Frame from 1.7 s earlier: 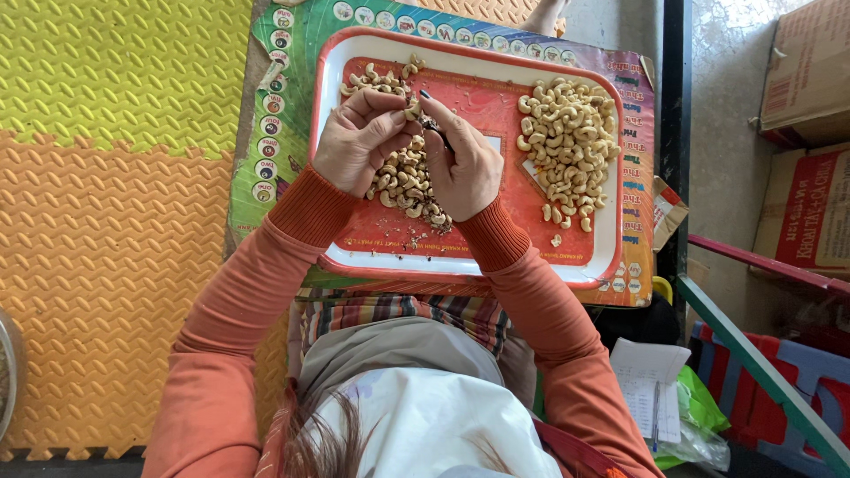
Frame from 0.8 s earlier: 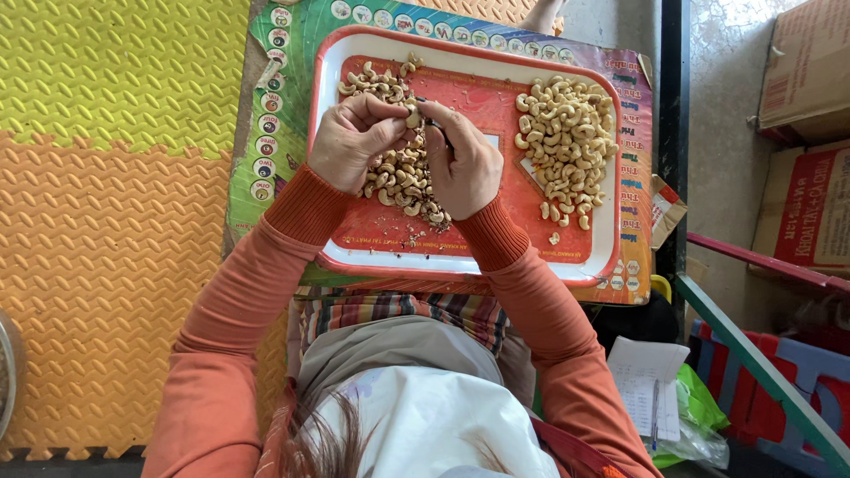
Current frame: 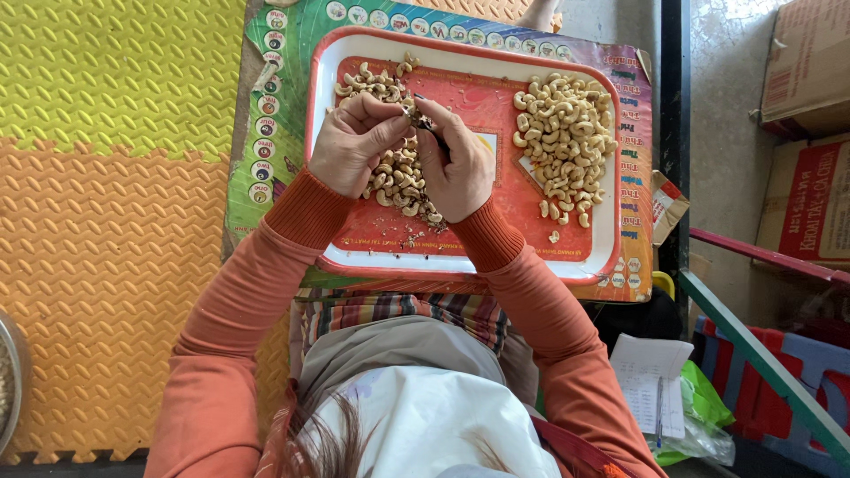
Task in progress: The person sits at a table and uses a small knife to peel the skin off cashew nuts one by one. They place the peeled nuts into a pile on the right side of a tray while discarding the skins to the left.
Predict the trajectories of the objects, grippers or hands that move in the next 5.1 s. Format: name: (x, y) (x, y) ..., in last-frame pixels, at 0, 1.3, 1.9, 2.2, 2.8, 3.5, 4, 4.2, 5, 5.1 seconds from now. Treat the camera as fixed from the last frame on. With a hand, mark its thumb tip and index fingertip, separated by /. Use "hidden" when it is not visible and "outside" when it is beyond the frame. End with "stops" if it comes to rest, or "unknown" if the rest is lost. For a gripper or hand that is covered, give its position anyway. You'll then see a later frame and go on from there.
cashew nut: (412, 117) (382, 107) hidden hidden hidden hidden hidden hidden hidden hidden
cashew nut: hidden hidden hidden hidden (394, 111) (404, 114) (410, 119) (409, 118) (403, 115) (402, 114)
left hand: (404, 117)/(400, 110) (371, 109)/(372, 100) (392, 155)/(376, 147) (388, 140)/(382, 136) (386, 111)/(396, 88) (396, 112)/(399, 102) (405, 123)/(411, 110) (401, 121)/(409, 109) (398, 120)/(401, 100) (397, 120)/(401, 100)
right hand: (421, 131)/(417, 99) (437, 119)/(431, 94) (430, 123)/(419, 102) (429, 125)/(415, 105) (417, 138)/(406, 108) (419, 127)/(408, 101) (424, 125)/(408, 104) (421, 126)/(408, 100) (421, 132)/(411, 98) (420, 133)/(410, 99)

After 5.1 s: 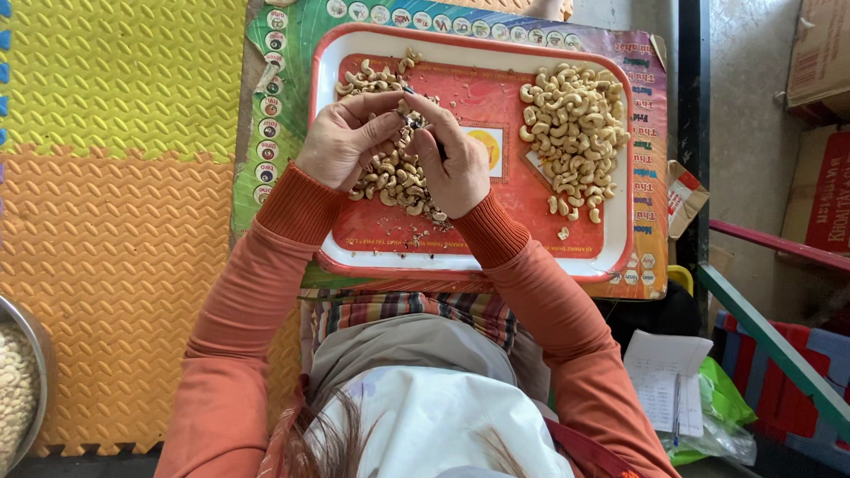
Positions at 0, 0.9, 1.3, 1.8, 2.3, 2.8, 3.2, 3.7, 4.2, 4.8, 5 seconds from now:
cashew nut: (404, 110) (406, 115) (399, 111) (397, 112) (395, 114) (393, 114) (392, 114) (391, 113) (341, 86) hidden hidden
left hand: (398, 116)/(402, 96) (404, 117)/(403, 100) (399, 119)/(396, 98) (377, 105)/(397, 93) (387, 111)/(391, 97) (393, 119)/(383, 89) (396, 121)/(385, 87) (396, 121)/(381, 72) (338, 88)/(334, 64) (367, 133)/(361, 129) (375, 125)/(365, 122)
right hand: (420, 130)/(409, 96) (426, 131)/(407, 99) (419, 137)/(410, 96) (433, 116)/(418, 94) (419, 135)/(405, 104) (427, 128)/(411, 98) (419, 133)/(405, 109) (417, 135)/(403, 111) (430, 123)/(415, 102) stops

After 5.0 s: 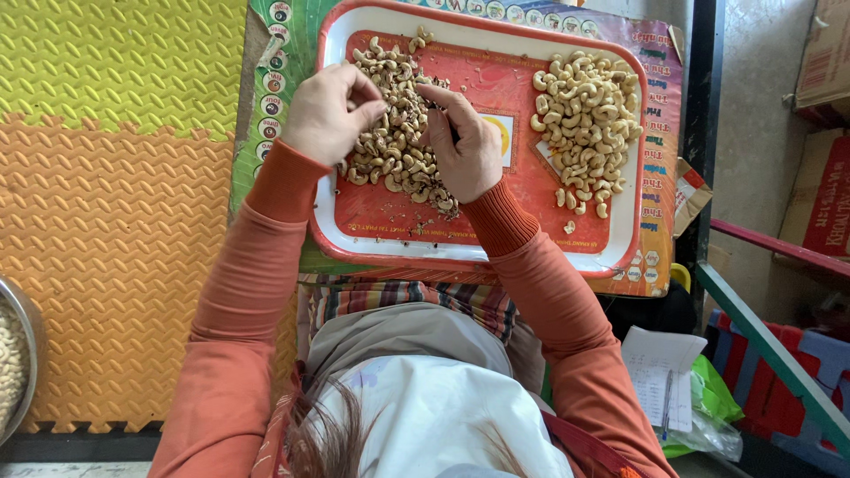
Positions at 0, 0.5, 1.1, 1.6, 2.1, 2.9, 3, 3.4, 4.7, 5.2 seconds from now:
left hand: (383, 108)/(373, 104) (391, 86)/(387, 86) (387, 111)/(383, 113) (405, 96)/(406, 87) (406, 98)/(409, 75) stops
right hand: (437, 111)/(421, 89) (428, 118)/(414, 92) (431, 117)/(418, 88) (425, 123)/(417, 83) (427, 119)/(425, 79) (432, 120)/(425, 82) (428, 120)/(423, 78) (430, 123)/(425, 80) (430, 115)/(424, 84) (433, 108)/(426, 70)

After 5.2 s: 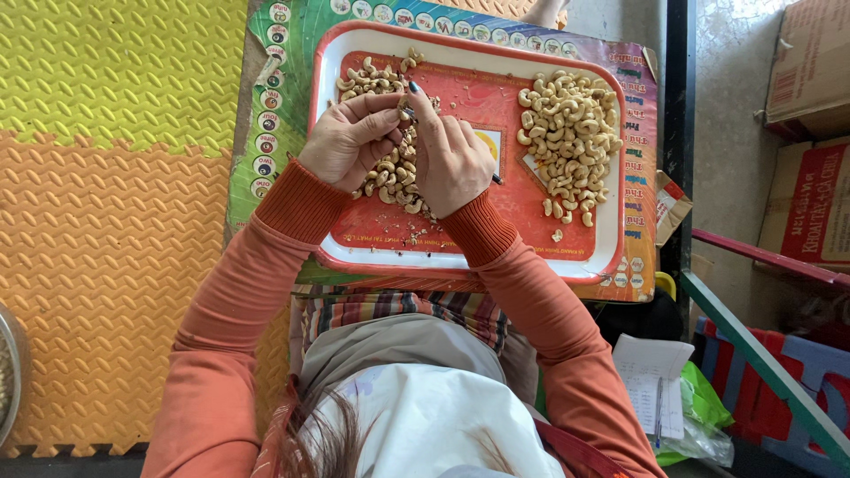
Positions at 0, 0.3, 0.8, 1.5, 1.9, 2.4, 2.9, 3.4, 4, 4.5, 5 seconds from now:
left hand: (393, 116)/(401, 96) (393, 115)/(400, 96) (396, 113)/(397, 104) (399, 121)/(395, 110) (405, 122)/(398, 110) (401, 118)/(396, 113) (403, 117)/(401, 109) (404, 121)/(401, 112) (404, 118)/(401, 108) (406, 121)/(399, 114) (405, 122)/(397, 115)

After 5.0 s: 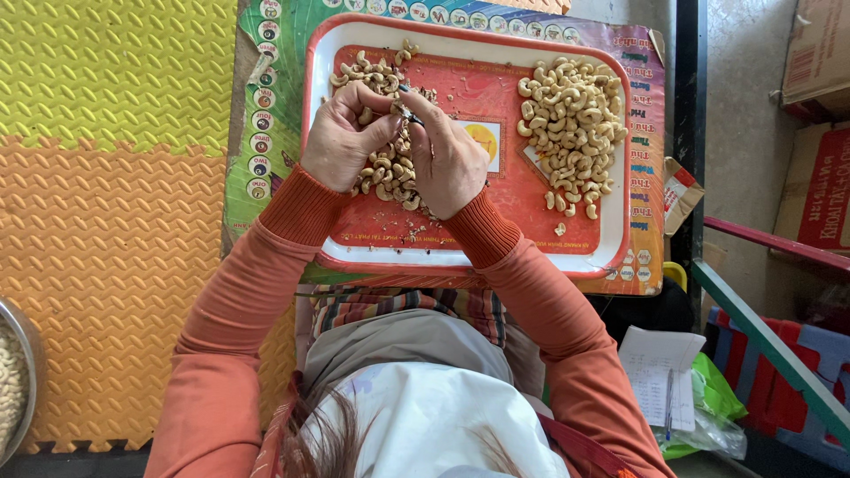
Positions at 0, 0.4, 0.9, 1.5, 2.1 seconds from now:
left hand: (399, 116)/(391, 109) (403, 116)/(394, 113) (397, 111)/(387, 97) (400, 112)/(401, 101) (388, 105)/(388, 89)
right hand: (416, 126)/(406, 97) (425, 124)/(408, 97) (417, 122)/(409, 94) (415, 120)/(412, 107) (419, 122)/(413, 80)

